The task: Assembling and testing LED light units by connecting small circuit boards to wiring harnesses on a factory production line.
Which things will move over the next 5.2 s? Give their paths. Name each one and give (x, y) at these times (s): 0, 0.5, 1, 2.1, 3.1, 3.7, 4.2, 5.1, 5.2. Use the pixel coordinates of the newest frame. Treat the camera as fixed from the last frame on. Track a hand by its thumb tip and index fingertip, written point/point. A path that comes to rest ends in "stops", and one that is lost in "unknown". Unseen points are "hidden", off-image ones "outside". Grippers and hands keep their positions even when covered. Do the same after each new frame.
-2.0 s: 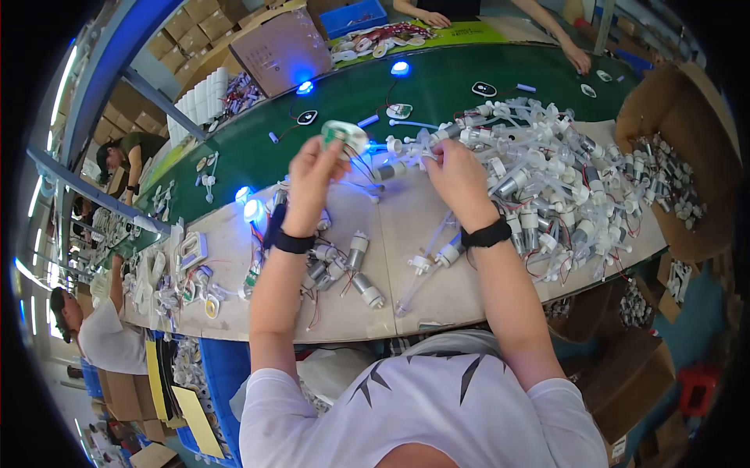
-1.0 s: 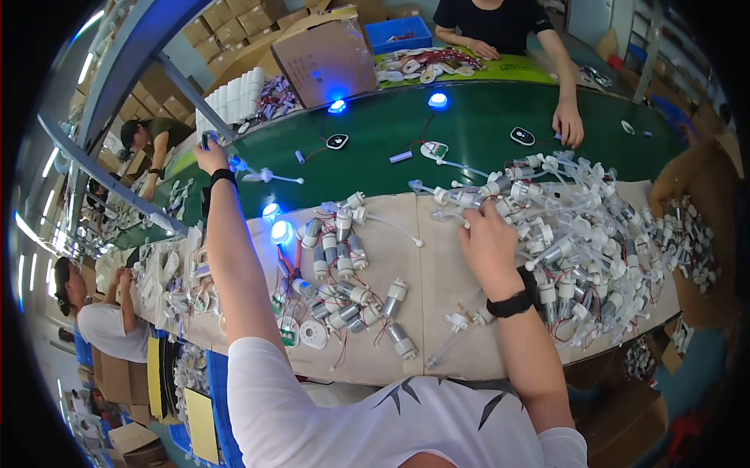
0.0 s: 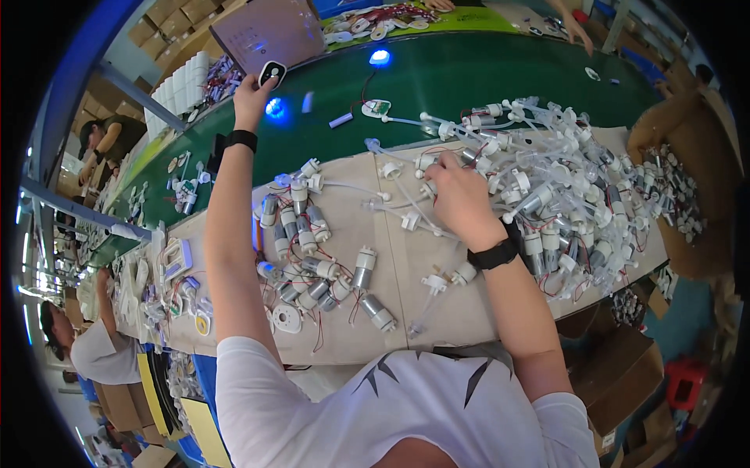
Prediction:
black-faced control panel with circuit board and wired LED: (272, 74) (287, 112) (306, 138) (322, 148) (394, 193) (371, 207) (377, 186) (384, 181) (386, 181)
small pump motor with clear tubing: hidden hidden hidden (415, 204) (423, 125) (365, 264) (398, 207) (407, 212) (409, 212)
left hand: (275, 80)/(266, 81) (301, 104)/(292, 103) (310, 114)/(308, 111) (351, 131)/(349, 125) (395, 170)/(414, 185) (400, 164)/(412, 156) (393, 163)/(399, 168) (375, 145)/(392, 134) (382, 148)/(393, 134)
right hand: (447, 188)/(434, 178) (434, 210)/(425, 204) (477, 145)/(481, 139) (442, 150)/(427, 138) (461, 80)/(447, 51) (421, 246)/(396, 233) (384, 158)/(380, 142) (398, 171)/(404, 170) (400, 170)/(406, 169)

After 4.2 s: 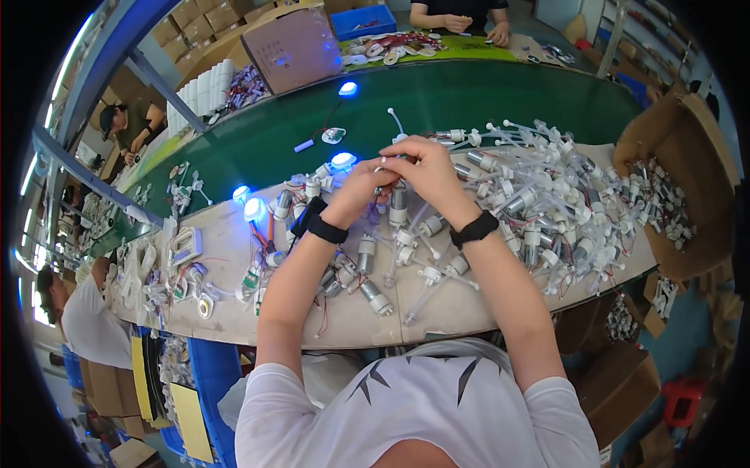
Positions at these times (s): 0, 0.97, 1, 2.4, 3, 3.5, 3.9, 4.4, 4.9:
black-faced control panel with circuit board and wired LED: (382, 178) (387, 165) (388, 166) (400, 164) (402, 165) (401, 166) (402, 168) (410, 159) (412, 150)
small pump motor with clear tubing: (398, 205) (410, 205) (412, 205) (424, 207) hidden hidden hidden (435, 220) (443, 218)
left hand: (396, 169)/(401, 174) (383, 148)/(396, 141) (388, 151)/(398, 141) (394, 169)/(398, 144) (400, 171)/(400, 142) (402, 172)/(402, 144) (400, 171)/(397, 135) (405, 165)/(397, 125) (401, 158)/(399, 137)
right hand: (389, 162)/(386, 149) (400, 174)/(405, 173) (402, 172)/(407, 172) (412, 169)/(412, 168) (412, 172)/(411, 171) (409, 173)/(409, 172) (408, 172)/(407, 171) (415, 161)/(417, 160) (411, 158)/(414, 158)

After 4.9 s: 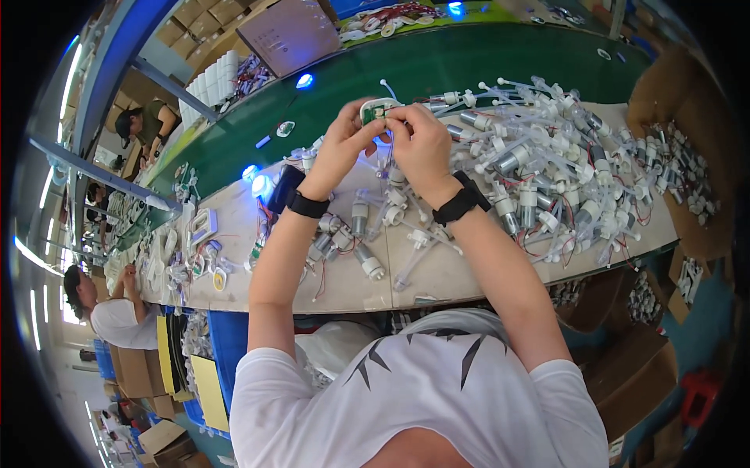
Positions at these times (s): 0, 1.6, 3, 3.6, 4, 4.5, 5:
black-faced control panel with circuit board and wired LED: (376, 112) (200, 162) stops
small pump motor with clear tubing: (397, 173) (192, 174) stops
white control panel with green circuit board and wired LED: (285, 129) (285, 129) (318, 61) (377, 102) (384, 107) (384, 113) (387, 113)
left hand: (380, 123)/(378, 103) (263, 139)/(271, 122) (314, 74)/(312, 65) (378, 101)/(374, 92) (388, 113)/(391, 110) (381, 108)/(388, 105) (387, 113)/(390, 96)
right hand: (390, 122)/(393, 121) (429, 112)/(416, 108) (437, 37)/(434, 39) (398, 109)/(401, 113) (394, 121)/(398, 123) (397, 116)/(400, 115) (403, 117)/(404, 117)

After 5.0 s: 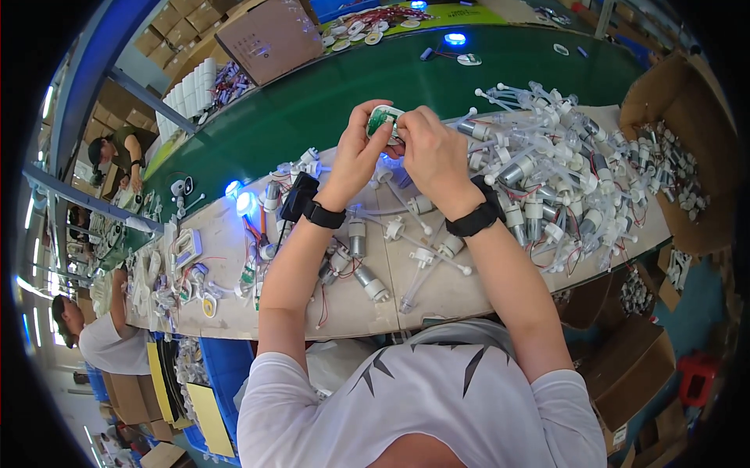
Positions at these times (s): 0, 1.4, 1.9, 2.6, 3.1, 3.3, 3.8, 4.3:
white control panel with green circuit board and wired LED: (386, 123) (389, 127) (380, 115) (233, 36) (235, 114) (239, 145) stops
small pump motor with clear tubing: hidden hidden (408, 147) (281, 68) (265, 103) (259, 118) stops
white control panel with green circuit board and wired LED: (469, 58) (469, 58) (469, 58) (469, 58) (469, 58) (469, 58) (469, 58) (425, 54)
left hand: (387, 123)/(389, 105) (392, 133)/(394, 113) (371, 115)/(374, 114) (225, 40)/(229, 40) (293, 93)/(290, 87) (378, 139)/(382, 131) (390, 92)/(387, 90) (415, 80)/(413, 65)
right hand: (405, 128)/(406, 128) (402, 138)/(407, 133) (413, 114)/(418, 113) (429, 131)/(428, 128) (430, 144)/(426, 141) (427, 127)/(429, 126) (431, 116)/(431, 114) (520, 131)/(525, 116)

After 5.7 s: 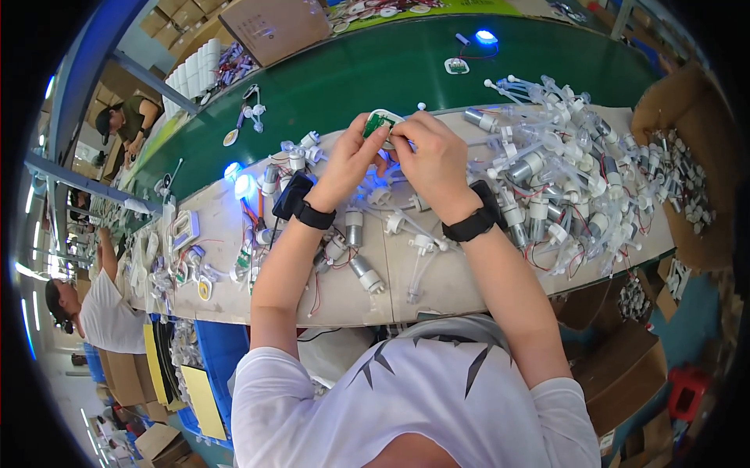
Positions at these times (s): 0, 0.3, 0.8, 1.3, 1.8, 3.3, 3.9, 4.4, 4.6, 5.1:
white control panel with green circuit board and wired LED: (382, 125) (388, 129) (393, 131) (393, 134) (390, 136) (390, 135) (390, 135) (386, 129) (390, 128) (330, 48)
left hand: (387, 130)/(390, 125) (387, 132)/(390, 126) (394, 135)/(395, 129) (396, 138)/(395, 131) (388, 133)/(396, 133) (396, 138)/(393, 129) (391, 137)/(393, 133) (391, 128)/(391, 122) (384, 123)/(389, 123) (319, 48)/(326, 48)
right hand: (400, 135)/(400, 133) (402, 136)/(402, 136) (408, 133)/(408, 132) (408, 133)/(408, 133) (406, 134)/(408, 136) (404, 138)/(407, 137) (403, 140)/(404, 136) (401, 131)/(401, 130) (424, 110)/(424, 111) (440, 117)/(449, 122)

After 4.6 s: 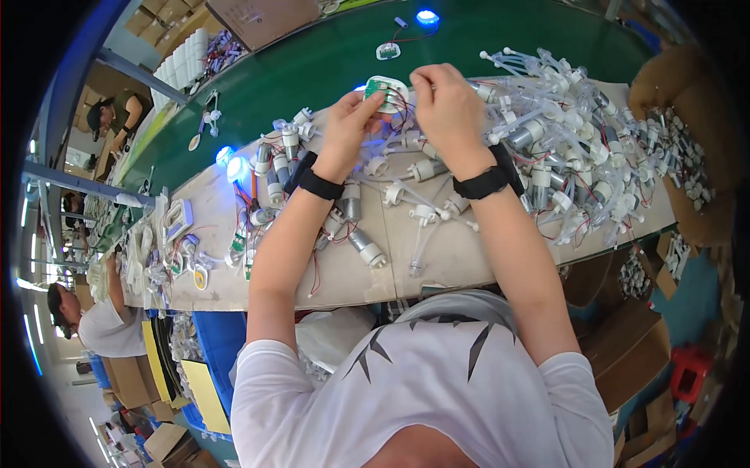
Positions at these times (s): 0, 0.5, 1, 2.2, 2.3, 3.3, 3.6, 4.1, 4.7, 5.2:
white control panel with green circuit board and wired LED: (386, 95) (323, 13) outside (200, 112) stops
small pump motor with clear tubing: hidden (400, 64) (307, 40) (219, 108) stops
white control panel with green circuit board and wired LED: (388, 50) (388, 50) (388, 50) (388, 50) (388, 50) (388, 50) (340, 59) (343, 47) (383, 101) (385, 101)
small pump motor with clear tubing: hidden (438, 149) (438, 149) (430, 144) (430, 141) (461, 89) (463, 99) (426, 117) (390, 136) (396, 137)
left hand: (379, 94)/(383, 95) (310, 20)/(317, 20) (259, 2)/(264, 3) (396, 143)/(395, 114) (393, 144)/(391, 115) (373, 127)/(391, 113) (357, 71)/(351, 67) (348, 55)/(336, 45) (374, 106)/(375, 82) (378, 112)/(380, 88)
right hand: (420, 78)/(420, 80) (437, 86)/(446, 92) (435, 90)/(450, 97) (440, 126)/(441, 116) (439, 114)/(440, 106) (541, 43)/(534, 41) (479, 53)/(478, 49) (438, 71)/(442, 67) (399, 107)/(397, 105) (404, 108)/(399, 110)

